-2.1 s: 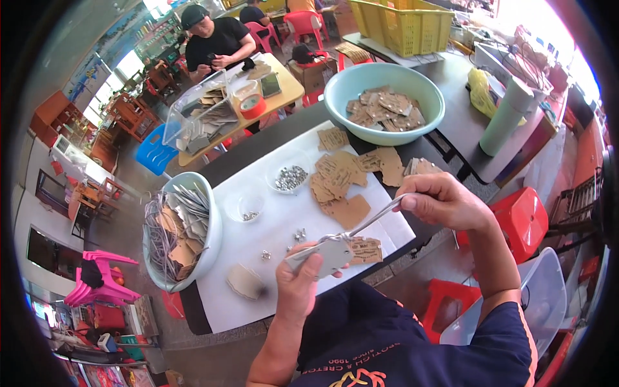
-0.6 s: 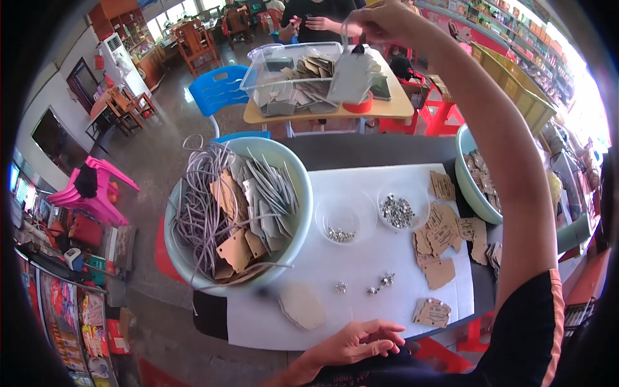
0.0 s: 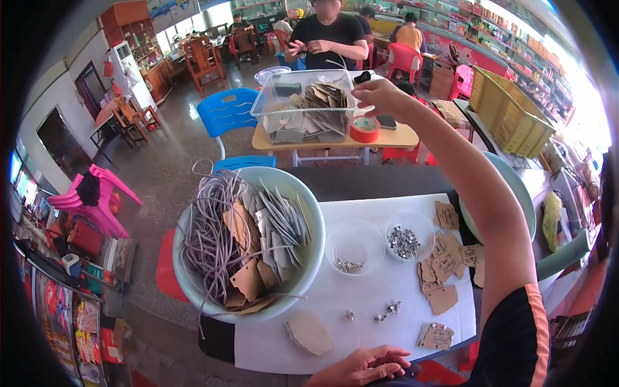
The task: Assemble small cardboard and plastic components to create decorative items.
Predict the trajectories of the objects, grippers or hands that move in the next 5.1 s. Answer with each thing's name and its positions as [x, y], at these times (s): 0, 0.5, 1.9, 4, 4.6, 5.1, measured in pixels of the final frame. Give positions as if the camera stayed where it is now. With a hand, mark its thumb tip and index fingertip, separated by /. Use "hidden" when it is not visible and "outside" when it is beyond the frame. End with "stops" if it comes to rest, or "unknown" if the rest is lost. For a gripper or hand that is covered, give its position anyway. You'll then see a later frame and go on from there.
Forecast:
left hand: [397, 368]/[409, 354] [391, 371]/[405, 355] [385, 364]/[394, 349] stops
right hand: [353, 94]/[352, 95] [393, 171]/[387, 177] [500, 295]/[504, 284] [495, 292]/[509, 272] [493, 290]/[509, 271] [504, 284]/[515, 267]

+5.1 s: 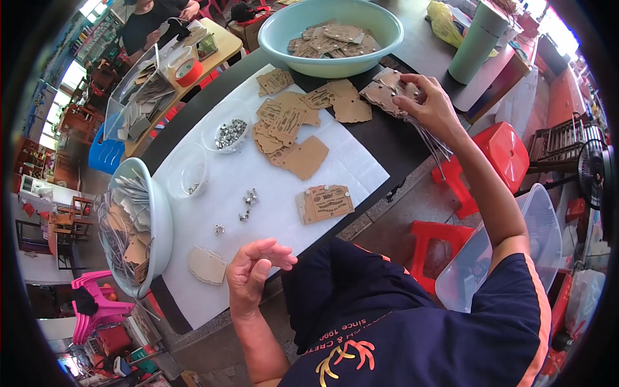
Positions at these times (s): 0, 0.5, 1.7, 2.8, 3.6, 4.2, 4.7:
studded cardboard tag with grey cord: [391, 89] [383, 97] [385, 97] [382, 90] [355, 174] [324, 221] [326, 219]
right hand: [396, 101]/[403, 79] [390, 114]/[395, 90] [393, 116]/[397, 93] [397, 107]/[398, 84] [385, 204]/[353, 139] [374, 206]/[365, 194] [374, 205]/[360, 193]

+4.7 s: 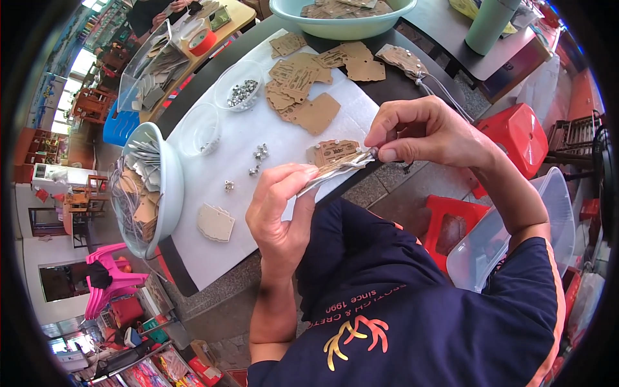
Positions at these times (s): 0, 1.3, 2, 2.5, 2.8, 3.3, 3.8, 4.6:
studded cardboard tag with grey cord: [334, 168] [351, 176] [347, 175] [345, 170] [339, 128] [370, 77] [374, 97] [375, 99]
studded cardboard tag with grey cord: [402, 60] [404, 53] [379, 79] [401, 48] [418, 56] stops
left hand: [316, 184]/[312, 173] [341, 184]/[339, 173] [335, 183]/[331, 170] [334, 179]/[331, 167] [327, 138]/[323, 124] [246, 35]/[247, 39] [222, 35]/[220, 32] [188, 2]/outside
right hand: [383, 155]/[370, 144] [438, 67]/[432, 67] [425, 90]/[416, 87] [431, 71]/[431, 63] [409, 113]/[385, 92] [414, 88]/[401, 73] [418, 112]/[405, 94] [416, 111]/[404, 96]

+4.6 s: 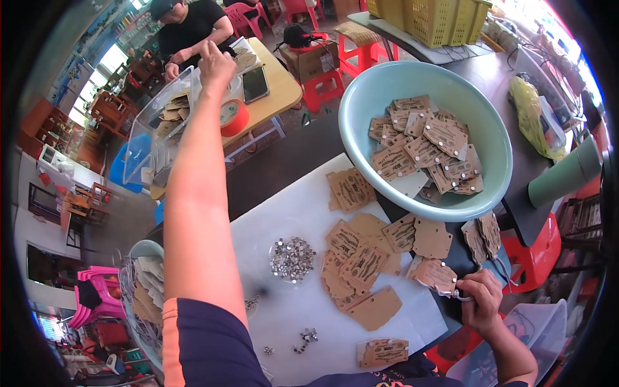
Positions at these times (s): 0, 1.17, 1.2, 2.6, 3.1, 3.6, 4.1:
studded cardboard tag with grey cord: [433, 275] [449, 305] [444, 303] [415, 346] [249, 139] hidden hidden
left hand: [225, 52]/[210, 41] outside outside outside/[326, 378] [300, 361]/[320, 345] [296, 362]/[315, 345] outside
right hand: [466, 295]/[463, 284] [462, 274]/[452, 263] [454, 271]/[443, 258] [447, 351]/[440, 332] [259, 125]/[267, 127] [218, 118]/[226, 119] outside/[356, 386]

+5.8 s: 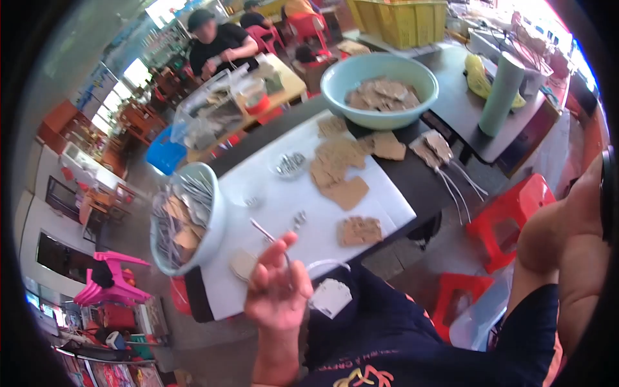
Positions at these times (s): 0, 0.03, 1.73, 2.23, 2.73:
left hand: [253, 269]/[277, 238] [254, 270]/[279, 239] [198, 203]/[210, 187] [211, 192]/[218, 182] [192, 216]/[211, 188]
right hand: [537, 234]/[546, 96] [536, 228]/[541, 93] [233, 205]/[214, 190] [238, 207]/[237, 187] [226, 215]/[211, 183]

